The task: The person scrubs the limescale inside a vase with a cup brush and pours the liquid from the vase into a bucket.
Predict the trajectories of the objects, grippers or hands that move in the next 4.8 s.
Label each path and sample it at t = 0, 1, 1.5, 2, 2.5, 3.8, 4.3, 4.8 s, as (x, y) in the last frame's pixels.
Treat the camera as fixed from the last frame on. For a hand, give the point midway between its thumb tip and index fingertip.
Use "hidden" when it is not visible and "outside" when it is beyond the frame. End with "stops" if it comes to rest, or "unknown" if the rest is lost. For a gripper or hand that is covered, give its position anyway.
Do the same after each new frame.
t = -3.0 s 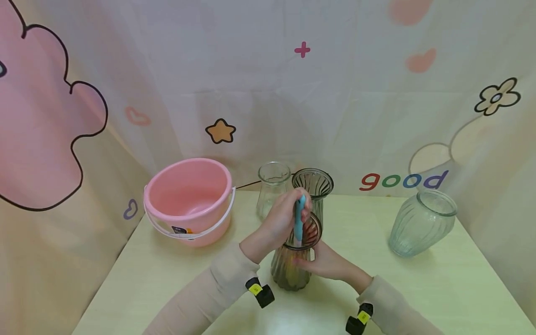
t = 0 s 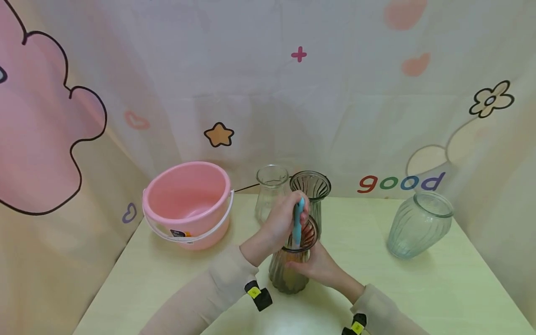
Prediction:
yellow sponge cup brush with blue handle: (296, 243) (291, 222) (293, 235) (294, 244) (294, 235) (297, 243) (293, 236) (288, 221)
left hand: (302, 199) (296, 178) (299, 191) (300, 203) (301, 189) (305, 201) (296, 191) (289, 177)

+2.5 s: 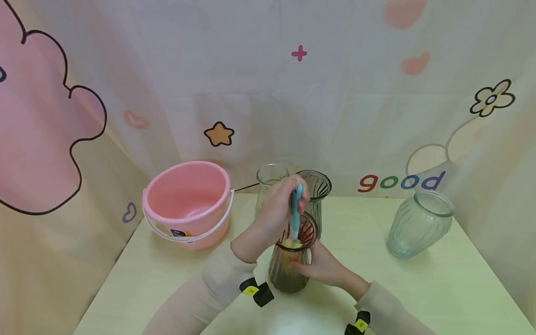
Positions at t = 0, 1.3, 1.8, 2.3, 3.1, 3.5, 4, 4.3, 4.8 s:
yellow sponge cup brush with blue handle: (295, 234) (297, 243) (293, 236) (289, 221) (295, 242) (295, 239) (292, 223) (297, 241) (297, 242)
left hand: (301, 189) (306, 201) (296, 190) (289, 176) (300, 200) (300, 193) (294, 179) (301, 196) (300, 199)

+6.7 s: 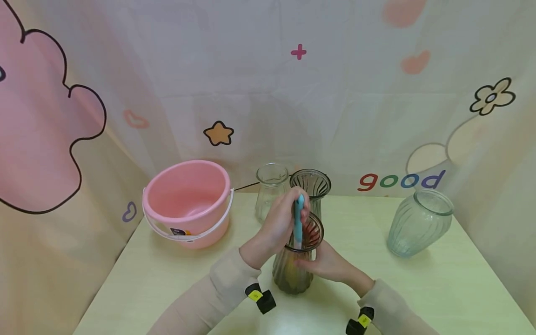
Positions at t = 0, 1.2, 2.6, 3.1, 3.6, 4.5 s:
yellow sponge cup brush with blue handle: (298, 242) (298, 244) (293, 211) (269, 158) (242, 186) (237, 261)
left hand: (302, 198) (305, 200) (300, 158) (250, 80) (249, 122) (256, 192)

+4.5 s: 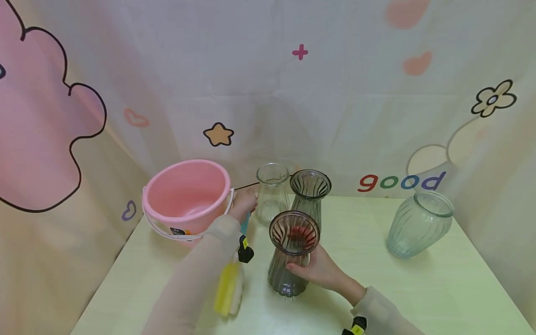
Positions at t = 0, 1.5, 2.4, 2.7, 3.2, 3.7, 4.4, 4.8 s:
pink and gray ribbed glass vase: (291, 258) (291, 257) (281, 244) (262, 210) (222, 158) (237, 152) (236, 143) (232, 148)
left hand: (256, 192) (259, 211) (190, 200) (161, 193) (152, 197) stops
right hand: (288, 243) (288, 243) (279, 230) (259, 199) (220, 162) (215, 158) (221, 161) (215, 147)

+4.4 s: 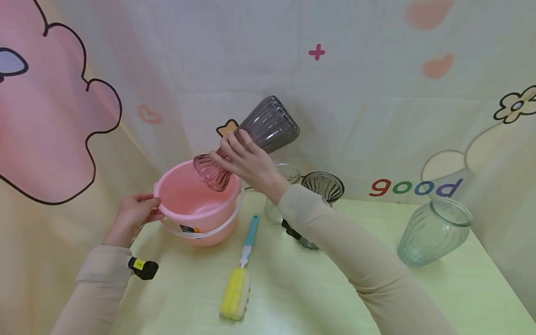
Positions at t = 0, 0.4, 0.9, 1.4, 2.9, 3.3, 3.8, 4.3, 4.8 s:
pink and gray ribbed glass vase: (249, 142) (245, 147) (244, 163) (276, 235) (365, 214) (362, 202) stops
left hand: (167, 195) (167, 194) (216, 182) (272, 229) (351, 214) (352, 235) (336, 244) (332, 245) (348, 245)
right hand: (233, 160) (228, 146) (241, 158) (272, 218) (361, 200) (359, 189) (360, 187) (370, 198) (418, 211)

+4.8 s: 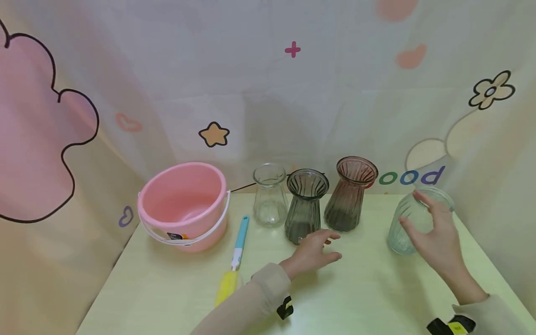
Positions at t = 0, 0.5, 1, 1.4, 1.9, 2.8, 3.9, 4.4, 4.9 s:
pale green rounded glass vase: (417, 221) (417, 221) (419, 222) (416, 224) (394, 234) (294, 249) stops
left hand: (338, 240) (373, 229) (391, 223) (389, 222) (375, 229) (290, 246) (258, 227) (251, 213) (253, 217)
right hand: (401, 202) (438, 216) (424, 213) (419, 217) (397, 230) (304, 241) (303, 244) stops

